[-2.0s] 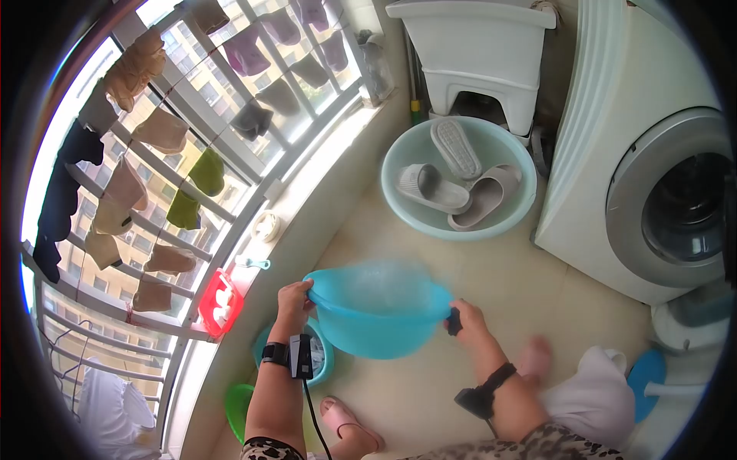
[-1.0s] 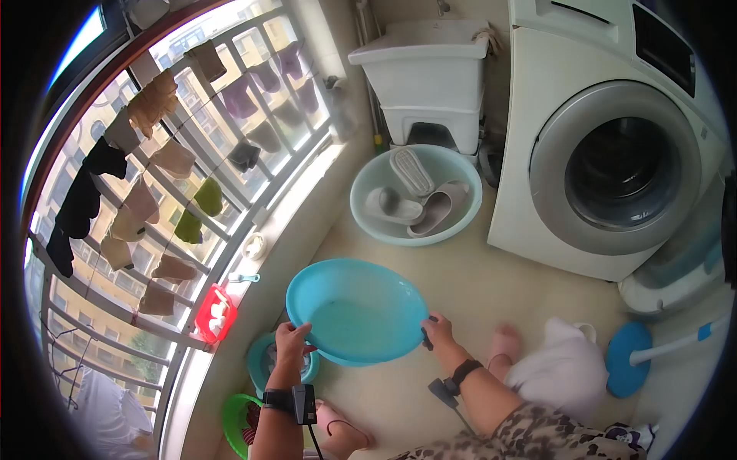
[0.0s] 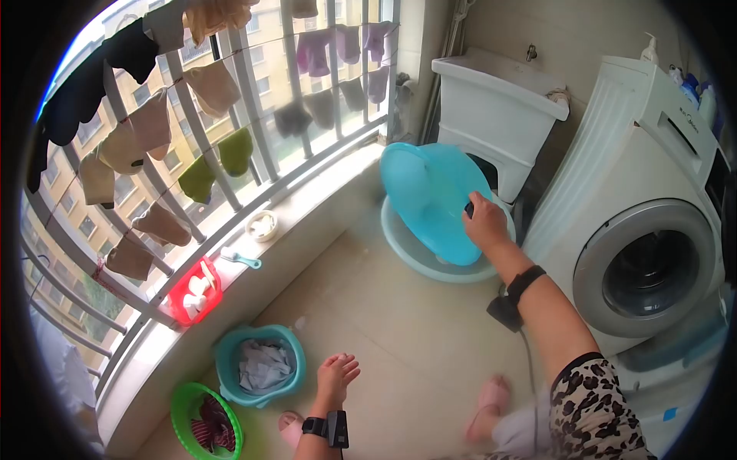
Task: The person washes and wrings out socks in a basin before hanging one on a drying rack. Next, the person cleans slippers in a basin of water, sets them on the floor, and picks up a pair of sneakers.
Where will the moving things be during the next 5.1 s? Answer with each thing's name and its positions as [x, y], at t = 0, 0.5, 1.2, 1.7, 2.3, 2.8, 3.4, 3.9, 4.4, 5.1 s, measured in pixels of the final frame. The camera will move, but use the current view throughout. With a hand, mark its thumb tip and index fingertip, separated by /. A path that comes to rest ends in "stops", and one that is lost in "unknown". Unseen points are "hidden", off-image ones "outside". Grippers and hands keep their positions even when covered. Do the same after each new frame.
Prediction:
large bright blue round basin: [435, 205] [440, 214] [466, 227] [472, 255] [445, 322] [402, 365] [412, 372] stops
bunch of dark socks: [470, 209] [452, 230] [498, 261] [526, 304] [496, 386] [466, 403] [408, 360] [419, 357] [414, 365] [421, 364]
left hand: [344, 356]/[345, 355] [351, 362]/[352, 361] [362, 362]/[363, 361] [408, 317]/[406, 316] [402, 363]/[393, 351] [364, 404]/[355, 394] [332, 385]/[327, 381] [390, 393]/[387, 386] [384, 382]/[383, 386] [385, 384]/[385, 388]
right hand: [467, 211]/[473, 204] [447, 233]/[454, 227] [497, 241]/[499, 244] [526, 281]/[526, 282] [496, 367]/[496, 365] [459, 390]/[460, 388] [414, 367]/[424, 349] [417, 379]/[415, 374] [421, 380]/[418, 366] [419, 388]/[416, 380]

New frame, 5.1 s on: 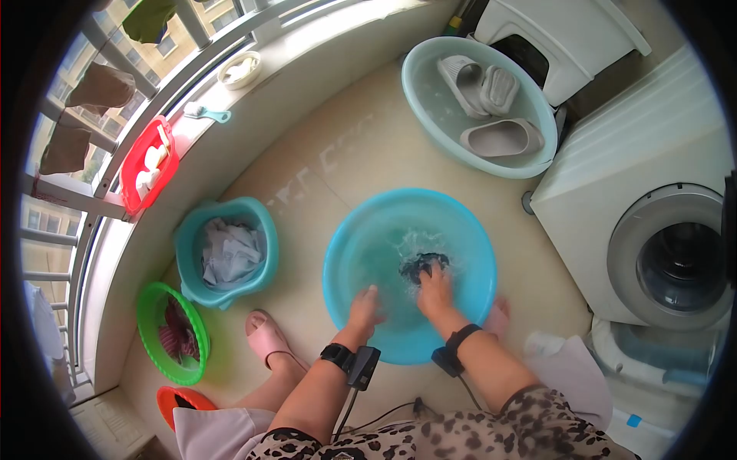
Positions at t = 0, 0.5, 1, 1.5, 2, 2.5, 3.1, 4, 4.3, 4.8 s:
bunch of dark socks: [424, 267] [395, 299] [403, 278] [408, 289] [404, 295] [430, 320] [444, 343] [448, 359] [428, 356] [416, 344]
left hand: [376, 287]/[375, 290] [376, 288]/[377, 290] [375, 285]/[376, 287] [372, 286]/[374, 287] [377, 280]/[384, 286] [440, 297]/[436, 286] [454, 326]/[451, 314] [461, 348]/[465, 321] [435, 328]/[438, 297] [413, 315]/[400, 288]
right hand: [415, 297]/[413, 286] [413, 302]/[404, 289] [404, 296]/[403, 269] [421, 267]/[431, 257] [396, 296]/[398, 287] [450, 297]/[425, 289] [477, 320]/[441, 308] [485, 328]/[438, 306] [461, 334]/[420, 314] [430, 319]/[405, 314]

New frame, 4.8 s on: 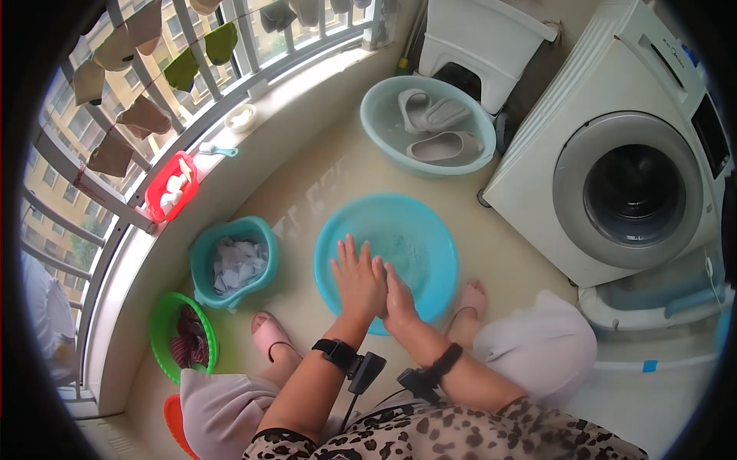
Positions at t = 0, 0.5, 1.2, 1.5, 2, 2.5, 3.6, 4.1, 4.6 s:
large bright blue round basin: [387, 263] [385, 264] [367, 228] [358, 199] [354, 236] [348, 234] [364, 268] stops
bunch of dark socks: [383, 290] [465, 267] [418, 283] [385, 299] [432, 264] [467, 159] [398, 135] [393, 128] [394, 146]
left hand: [376, 262]/[365, 247] [330, 298]/[327, 304] [370, 181]/[365, 172] [442, 199]/[429, 166] [319, 281]/[314, 281] [300, 275]/[295, 268] [252, 247]/[253, 248] [261, 249]/[263, 250] [262, 255]/[264, 255]
right hand: [390, 265]/[372, 268] [461, 263]/[463, 267] [417, 263]/[414, 269] [383, 276]/[383, 285] [433, 249]/[436, 242] [471, 128]/[463, 141] [406, 129]/[404, 125] [398, 142]/[394, 134] [398, 150]/[397, 149]

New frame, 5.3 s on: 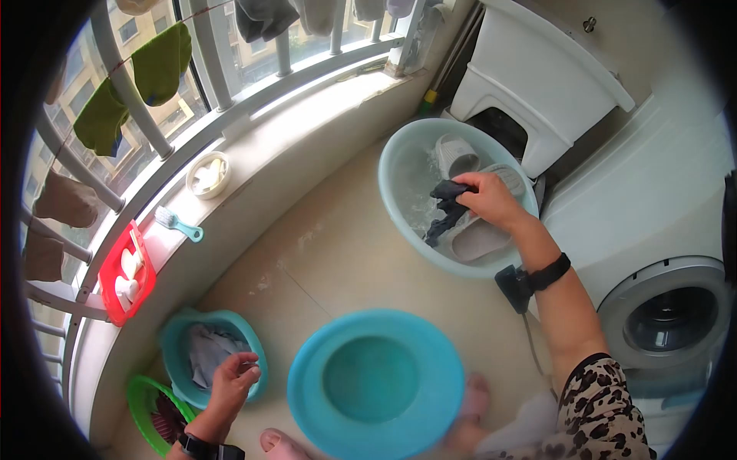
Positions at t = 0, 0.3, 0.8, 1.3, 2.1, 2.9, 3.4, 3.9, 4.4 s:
bunch of dark socks: [447, 207] [503, 270] outside outside outside [436, 449] [399, 459] outside outside
left hand: [259, 372]/[256, 360] [343, 380]/[330, 339] outside outside outside [364, 434]/[342, 397] [385, 458]/[378, 430] outside outside
right hand: [461, 198]/[454, 187] [537, 239]/[510, 220] [497, 457]/[474, 447] outside/[499, 459] outside [463, 440]/[450, 419] outside/[443, 445] outside/[450, 440] outside

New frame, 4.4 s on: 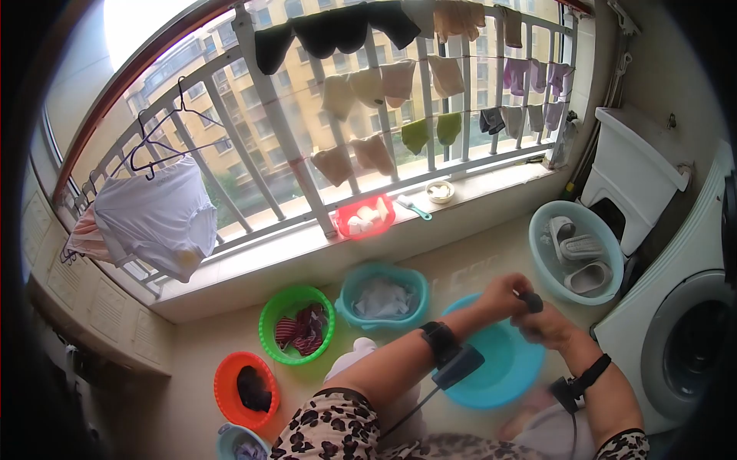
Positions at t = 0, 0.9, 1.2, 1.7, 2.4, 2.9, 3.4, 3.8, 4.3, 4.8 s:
large bright blue round basin: [489, 353] [489, 353] [489, 353] [489, 353] [489, 353] [489, 353] [489, 353] [489, 353] [493, 329] [554, 302]
bunch of dark socks: [530, 305] [512, 363] [507, 351] [519, 331] [524, 338] [514, 330] [515, 347] [500, 292] [453, 259] [454, 257]
left hand: [524, 307]/[528, 293] [502, 363]/[500, 359] [495, 367]/[495, 363] [500, 336]/[497, 322] [511, 337]/[535, 307] [513, 333]/[510, 333] [515, 360]/[514, 353] [499, 320]/[490, 321] [472, 275]/[461, 280] [473, 277]/[461, 279]
right hand: [518, 322]/[520, 311] [499, 377]/[495, 371] [507, 355]/[504, 331] [516, 337]/[520, 335] [529, 312]/[514, 335] [511, 315]/[517, 296] [509, 331]/[511, 313] [532, 313]/[540, 299] [540, 333]/[542, 336] [569, 301]/[570, 289]

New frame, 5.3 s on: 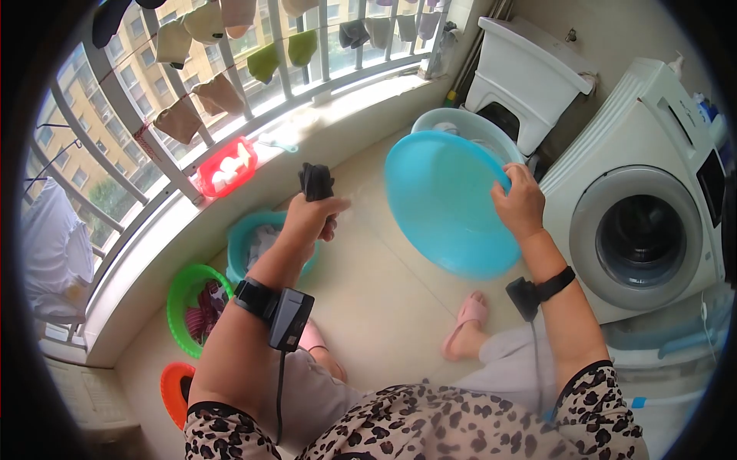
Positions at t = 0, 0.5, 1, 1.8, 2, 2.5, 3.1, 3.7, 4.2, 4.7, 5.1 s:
large bright blue round basin: [454, 205] [405, 247] [404, 225] [447, 178] [503, 179] [569, 256] [580, 389] [526, 432] [577, 445] hidden hidden
bunch of dark socks: [316, 184] [335, 199] [306, 176] [229, 206] [259, 191] [317, 179] [371, 175] [376, 189] [443, 224] [416, 183] [383, 169]
left hand: [347, 202]/[334, 209] [362, 218]/[350, 221] [326, 188]/[310, 188] [263, 207]/[260, 208] [294, 195]/[292, 198] [345, 191]/[341, 195] [393, 192]/[384, 196] [398, 208]/[390, 210] [464, 265]/[452, 237] [380, 171]/[396, 169] [368, 152]/[376, 141]
right hand: [501, 180]/[508, 171] [461, 265]/[462, 272] [466, 255]/[464, 253] [516, 222]/[509, 221] [547, 220]/[531, 220] [577, 317]/[568, 312] [582, 447]/[579, 442] outside [591, 342]/[578, 323] [474, 172]/[463, 163] [467, 171]/[466, 155]

